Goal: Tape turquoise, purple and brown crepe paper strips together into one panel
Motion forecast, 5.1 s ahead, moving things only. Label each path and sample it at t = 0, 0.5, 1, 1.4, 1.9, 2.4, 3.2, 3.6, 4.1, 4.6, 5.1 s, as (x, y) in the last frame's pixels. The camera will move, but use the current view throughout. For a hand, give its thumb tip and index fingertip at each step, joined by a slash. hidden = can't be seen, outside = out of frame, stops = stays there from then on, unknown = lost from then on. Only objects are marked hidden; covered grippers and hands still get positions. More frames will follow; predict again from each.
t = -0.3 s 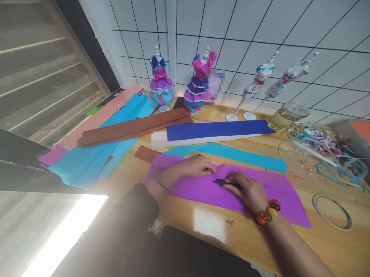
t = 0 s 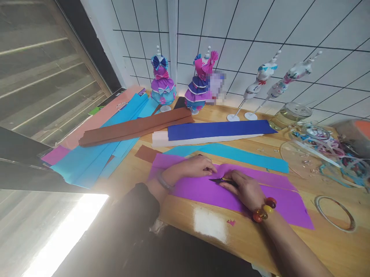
black and yellow thread snips: (223, 181) (224, 182) (219, 180) (220, 181) (216, 180) (215, 180) (213, 179) (214, 179) (210, 178) (211, 179) (208, 179)
left hand: (212, 173)/(218, 175) (212, 173)/(217, 176) (212, 173)/(217, 176) (206, 171)/(211, 172) (200, 172)/(204, 174) (200, 171)/(205, 175) (202, 173)/(205, 176) (201, 173)/(205, 176) (201, 172)/(205, 176) (195, 171)/(198, 171) (192, 173)/(197, 171)
right hand: (221, 184)/(224, 181) (223, 185)/(225, 183) (217, 183)/(220, 181) (219, 185)/(222, 181) (215, 184)/(217, 180) (214, 184)/(216, 179) (211, 183)/(215, 180) (212, 183)/(215, 181) (208, 182)/(211, 179) (210, 182)/(212, 179) (206, 181)/(209, 179)

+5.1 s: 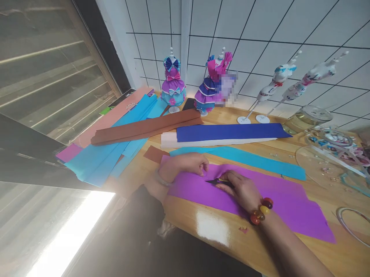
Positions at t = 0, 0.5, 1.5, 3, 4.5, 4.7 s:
black and yellow thread snips: (219, 182) (219, 183) (214, 181) (211, 180) (316, 195) (321, 195)
wide purple crepe paper sheet: (225, 197) (225, 197) (224, 198) (223, 198) (233, 192) (234, 192)
left hand: (202, 176)/(207, 174) (200, 175)/(207, 174) (199, 173)/(207, 174) (198, 172)/(207, 174) (206, 179)/(210, 175) (206, 183)/(212, 175)
right hand: (217, 185)/(220, 182) (218, 186)/(220, 184) (212, 185)/(215, 181) (209, 183)/(211, 181) (303, 194)/(304, 194) (311, 196)/(309, 194)

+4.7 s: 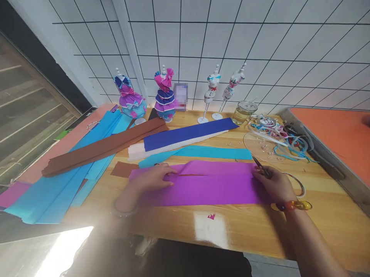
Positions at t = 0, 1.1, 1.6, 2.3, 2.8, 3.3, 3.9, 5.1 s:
black and yellow thread snips: (261, 168) hidden hidden (205, 183) (196, 183) (192, 182) (189, 181) (186, 181)
wide purple crepe paper sheet: (201, 185) (198, 186) (213, 186) (217, 186) (216, 186) (212, 188) (209, 187) (208, 187)
left hand: (173, 184)/(179, 176) (138, 178)/(143, 177) (184, 206)/(179, 179) (182, 200)/(179, 181) (174, 176)/(177, 177) (171, 176)/(176, 178) (169, 176)/(175, 179) (170, 177)/(177, 177)

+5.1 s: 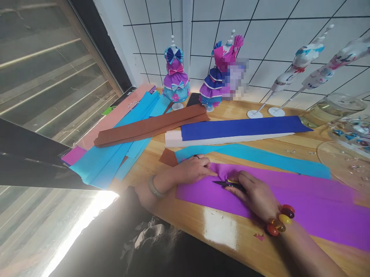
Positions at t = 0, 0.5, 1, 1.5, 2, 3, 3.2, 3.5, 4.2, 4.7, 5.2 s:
black and yellow thread snips: (229, 184) (228, 184) (226, 183) (225, 185) (223, 183) (223, 183) (223, 183) (224, 183) (221, 182) (217, 181) (216, 182)
left hand: (210, 174)/(217, 176) (210, 175)/(216, 176) (207, 168)/(217, 172) (197, 163)/(204, 163) (202, 173)/(208, 175) stops
right hand: (228, 188)/(230, 183) (227, 189)/(230, 185) (224, 188)/(229, 184) (225, 189)/(227, 183) (223, 187)/(224, 182) (223, 188)/(224, 182) (223, 188)/(225, 182) (224, 188)/(225, 183) (220, 186)/(223, 182) (214, 185)/(219, 181) (213, 185)/(219, 183)

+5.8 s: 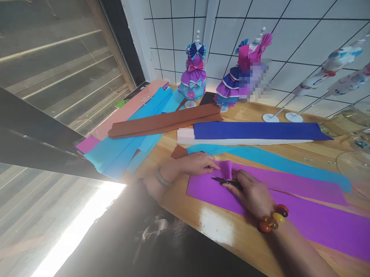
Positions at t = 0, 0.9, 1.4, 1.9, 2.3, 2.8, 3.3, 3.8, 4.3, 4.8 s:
black and yellow thread snips: (228, 182) (225, 182) (223, 181) (222, 180) (222, 180) (219, 180) (217, 180) (216, 179) (213, 178) (211, 178)
narrow purple crepe paper strip: (267, 178) (265, 178) (264, 176) (261, 176) (261, 176) (259, 175) (257, 175) (256, 175) stops
left hand: (213, 170)/(220, 176) (211, 168)/(221, 173) (204, 167)/(208, 171) stops
right hand: (225, 185)/(230, 182) (222, 185)/(228, 182) (220, 184)/(227, 183) (218, 183)/(227, 184) (218, 183)/(226, 183) (216, 182)/(221, 180) (215, 182)/(217, 178) (214, 181)/(214, 176) (212, 180)/(213, 174) (210, 180)/(210, 173)

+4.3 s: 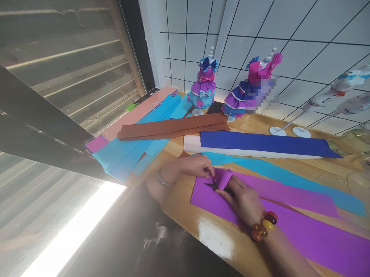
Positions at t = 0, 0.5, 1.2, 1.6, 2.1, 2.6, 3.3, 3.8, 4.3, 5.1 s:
black and yellow thread snips: (219, 188) (216, 188) (215, 187) (213, 187) (211, 186) (210, 185) (209, 190) (283, 248) outside hidden
wide purple crepe paper sheet: (286, 227) (285, 227) (286, 227) (286, 227) (285, 228) (286, 228) (287, 229) (292, 227) (292, 227) (313, 236)
narrow purple crepe paper strip: (263, 188) (262, 187) (260, 187) (258, 187) (255, 186) (257, 186) (253, 185) (259, 188) (257, 181) (334, 210)
left hand: (209, 178)/(213, 182) (208, 178)/(212, 180) (208, 177)/(211, 180) (207, 177)/(210, 180) (205, 176)/(216, 174) (204, 174)/(221, 168) (204, 174)/(221, 172) (208, 179)/(219, 172) (221, 175)/(221, 170) (317, 203)/(327, 205)
right hand: (218, 190)/(219, 184) (216, 189)/(216, 182) (213, 189)/(213, 181) (212, 188)/(212, 180) (210, 188)/(212, 184) (208, 186)/(209, 180) (207, 188)/(208, 185) (266, 243)/(261, 229) outside (273, 247)/(265, 198)

